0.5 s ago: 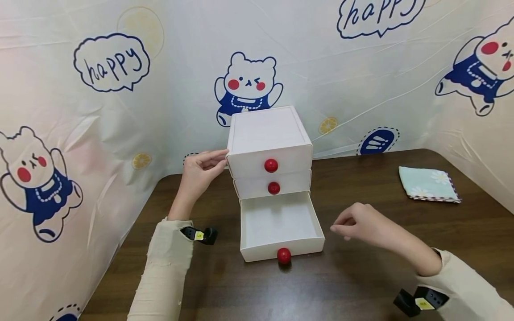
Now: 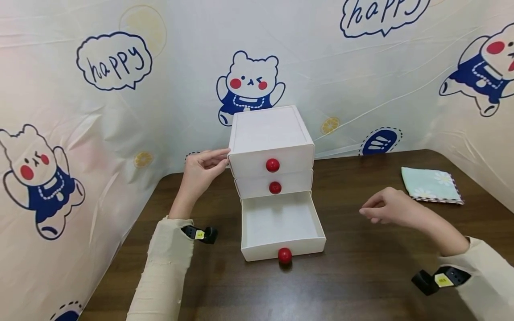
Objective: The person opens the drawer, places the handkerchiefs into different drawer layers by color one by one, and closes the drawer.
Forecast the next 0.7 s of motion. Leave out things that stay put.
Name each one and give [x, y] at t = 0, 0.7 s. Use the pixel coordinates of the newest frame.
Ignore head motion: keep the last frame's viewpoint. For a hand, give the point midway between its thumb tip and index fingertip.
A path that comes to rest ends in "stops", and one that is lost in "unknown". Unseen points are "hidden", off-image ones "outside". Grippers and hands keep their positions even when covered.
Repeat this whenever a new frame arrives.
right hand: [354, 213] [386, 195]

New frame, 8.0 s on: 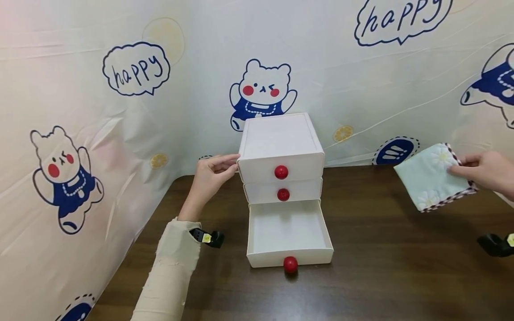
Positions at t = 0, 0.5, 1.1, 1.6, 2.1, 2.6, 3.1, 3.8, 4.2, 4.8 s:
mint green daisy handkerchief: [434, 177] [418, 178] [401, 185] [378, 197] [359, 205] [340, 211] [321, 211] [297, 210] [282, 212] [276, 217]
right hand: [449, 168] [428, 171] [411, 178] [389, 188] [368, 196] [348, 201] [332, 204] [307, 205] [291, 207] [282, 213]

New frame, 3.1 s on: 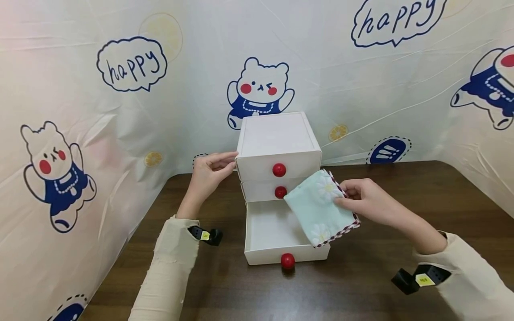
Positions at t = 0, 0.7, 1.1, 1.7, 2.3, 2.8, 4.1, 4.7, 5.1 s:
mint green daisy handkerchief: [320, 208] [296, 207] [281, 210] [275, 214] [277, 221] [279, 225] [283, 228] stops
right hand: [330, 201] [305, 202] [290, 205] [280, 211] [282, 220] [285, 227] [296, 217] [306, 214] [315, 217]

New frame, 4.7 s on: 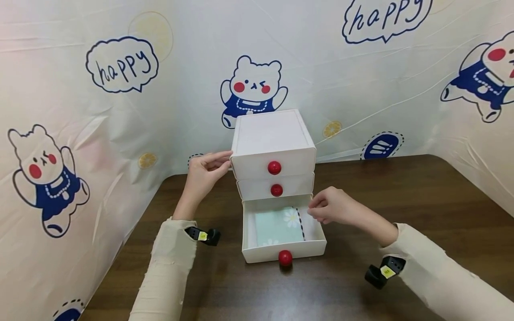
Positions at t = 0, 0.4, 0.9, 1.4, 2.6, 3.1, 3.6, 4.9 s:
white drawer with red knob: [283, 232] [283, 232] [283, 232] [283, 232] [283, 232] [283, 232] [282, 232] [280, 221]
right hand: [301, 212] [310, 214] [313, 223] [307, 237] [291, 265] [286, 270] [282, 269] [281, 249]

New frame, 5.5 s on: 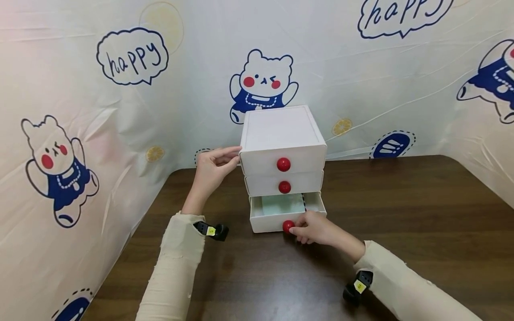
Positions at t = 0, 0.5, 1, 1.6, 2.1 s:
white drawer with red knob: [287, 213] [285, 208] [285, 205] [284, 203] hidden
right hand: [287, 236] [284, 225] [282, 218] [281, 213] unknown

